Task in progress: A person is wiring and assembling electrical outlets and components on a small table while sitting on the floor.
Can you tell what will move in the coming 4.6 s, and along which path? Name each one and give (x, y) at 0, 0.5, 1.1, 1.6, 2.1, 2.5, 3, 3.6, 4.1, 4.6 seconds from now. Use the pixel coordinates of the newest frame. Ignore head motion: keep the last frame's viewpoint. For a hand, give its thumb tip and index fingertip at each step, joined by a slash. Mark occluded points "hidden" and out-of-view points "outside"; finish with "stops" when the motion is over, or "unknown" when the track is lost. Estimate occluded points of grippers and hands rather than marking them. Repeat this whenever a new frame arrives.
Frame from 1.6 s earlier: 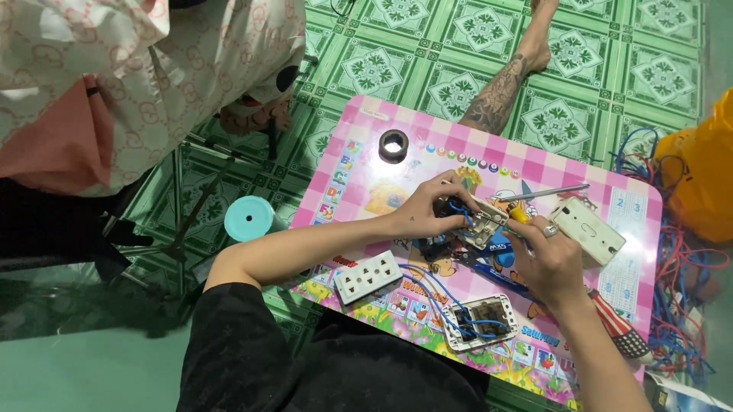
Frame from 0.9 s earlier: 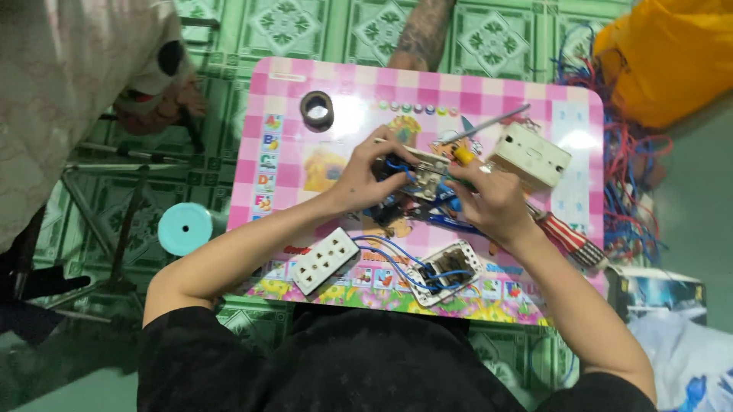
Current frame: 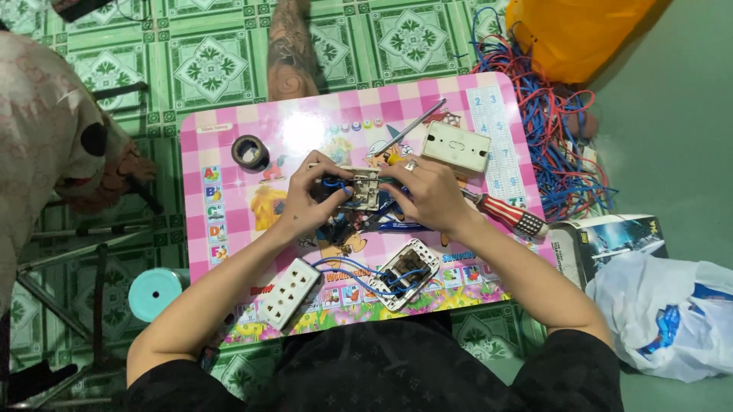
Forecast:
cream outlet faceplate with black modules and short blue wires: (353, 188) (352, 191) (349, 190) (352, 190) (351, 189) (336, 170) (345, 177) (340, 170) (345, 166) (344, 178)
small green-handled screwdriver: hidden hidden hidden hidden hidden (410, 172) (402, 180) (403, 203) (403, 195) (422, 181)
left hand: (348, 186)/(350, 174) (348, 188)/(350, 176) (349, 188)/(350, 176) (350, 190)/(350, 179) (349, 190)/(349, 178) (347, 189)/(334, 155) (345, 191)/(344, 160) (344, 179)/(334, 157) (347, 179)/(337, 149) (347, 185)/(339, 162)
right hand: (383, 182)/(382, 175) (382, 184)/(375, 178) (379, 180)/(373, 178) (378, 183)/(373, 180) (381, 185)/(374, 183) (393, 169)/(396, 165) (388, 178)/(385, 174) (384, 197)/(377, 199) (386, 190)/(380, 190) (405, 167)/(395, 166)

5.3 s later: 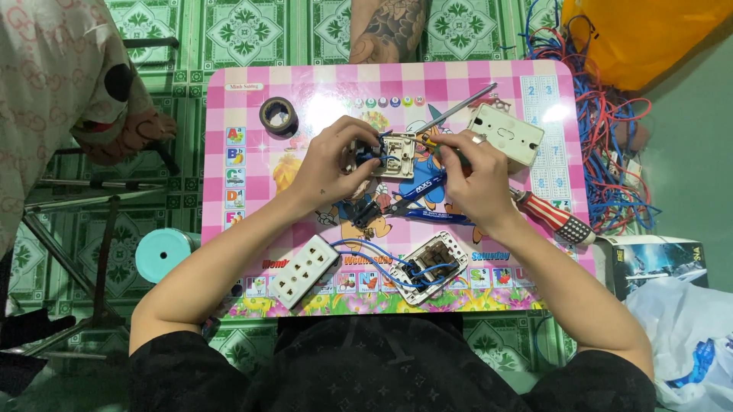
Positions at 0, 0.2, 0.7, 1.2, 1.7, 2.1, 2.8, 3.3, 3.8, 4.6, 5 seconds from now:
small green-handled screwdriver: (456, 154) hidden hidden hidden hidden hidden (420, 161) hidden hidden hidden hidden
left hand: (378, 158)/(380, 143) (378, 157)/(387, 131) (382, 160)/(387, 134) (384, 163)/(382, 136) (384, 158)/(378, 129) (381, 155)/(376, 125) (382, 160)/(380, 146) (382, 163)/(382, 148) (382, 161)/(375, 153) stops
right hand: (446, 144)/(429, 139) (438, 155)/(426, 152) (416, 137)/(402, 130) (394, 127)/(398, 127) (394, 126)/(392, 126) (395, 122)/(391, 120) (406, 150)/(406, 143) (392, 151)/(390, 148) (401, 126)/(392, 127) (390, 123)/(390, 129) (395, 128)/(394, 128)

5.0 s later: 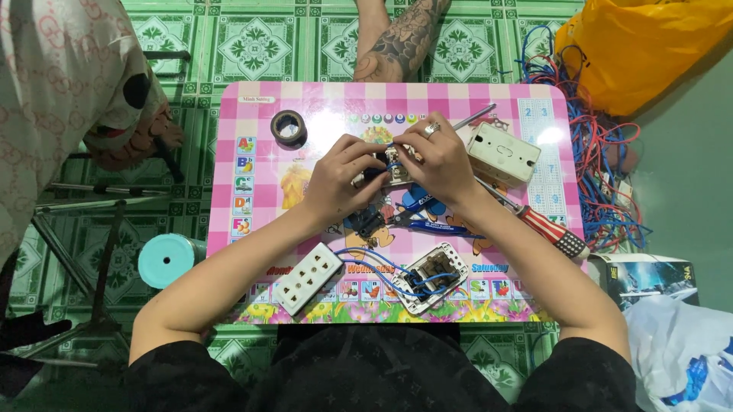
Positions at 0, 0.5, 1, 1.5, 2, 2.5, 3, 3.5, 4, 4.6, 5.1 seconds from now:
small black switch module: (369, 224) (369, 224) (369, 224) (366, 222) (391, 195) (416, 179) (432, 184) (402, 186) stops
left hand: (387, 168)/(382, 167) (388, 170)/(381, 167) (382, 172)/(373, 164) (369, 234)/(368, 214) (382, 196)/(387, 180) (378, 206)/(375, 197) (370, 240)/(372, 236) (383, 191)/(387, 176) (385, 188)/(387, 183) (387, 186)/(391, 177) (391, 186)/(394, 185)
right hand: (398, 141)/(397, 141) (398, 140)/(395, 141) (430, 140)/(425, 139) (433, 163)/(427, 165) (399, 200)/(394, 183) (425, 176)/(424, 179) (425, 173)/(427, 167) (418, 182)/(413, 178) (415, 183)/(407, 186) (413, 189)/(408, 187) (415, 193)/(407, 191)

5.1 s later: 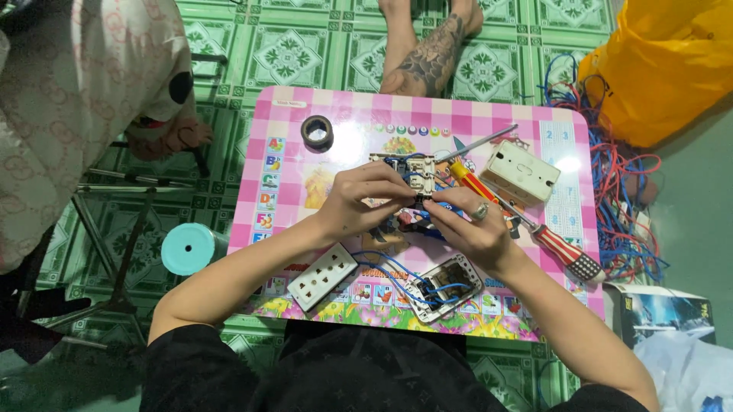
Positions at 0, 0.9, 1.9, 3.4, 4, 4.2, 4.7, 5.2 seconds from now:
small black switch module: (420, 201) (425, 200) (424, 198) (421, 208) (447, 174) (453, 189) (446, 186) (454, 180)
left hand: (411, 198)/(414, 197) (412, 210)/(417, 194) (418, 198)/(423, 189) (409, 207)/(415, 195) (397, 198)/(397, 142) (394, 194)/(399, 143) (406, 192)/(395, 146) (404, 185)/(398, 143)
right hand: (433, 207)/(426, 204) (439, 219)/(423, 212) (432, 205)/(422, 207) (428, 211)/(424, 207) (451, 182)/(452, 174) (452, 190)/(459, 180) (448, 185)/(452, 177) (449, 186)/(458, 174)

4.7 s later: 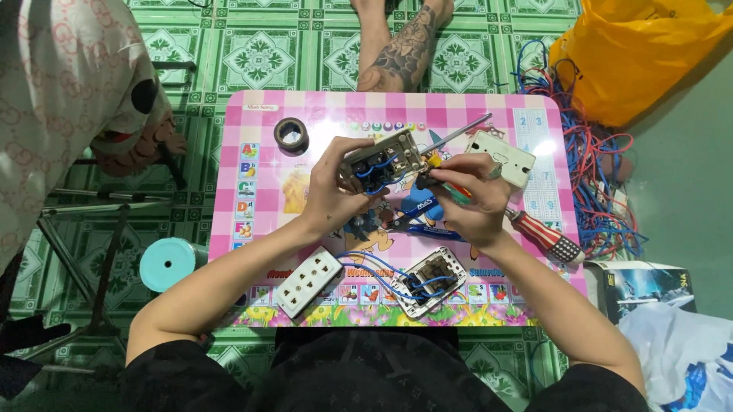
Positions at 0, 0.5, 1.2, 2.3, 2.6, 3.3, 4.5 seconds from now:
cream outlet faceplate with black modules and short blue wires: (383, 161) (387, 159) (396, 179) (394, 177) (393, 177) (396, 182) (398, 181)
left hand: (387, 188)/(372, 143) (384, 182)/(374, 140) (386, 187)/(399, 170) (389, 188)/(391, 167) (386, 188)/(390, 165) (389, 190)/(392, 172) (388, 192)/(396, 169)

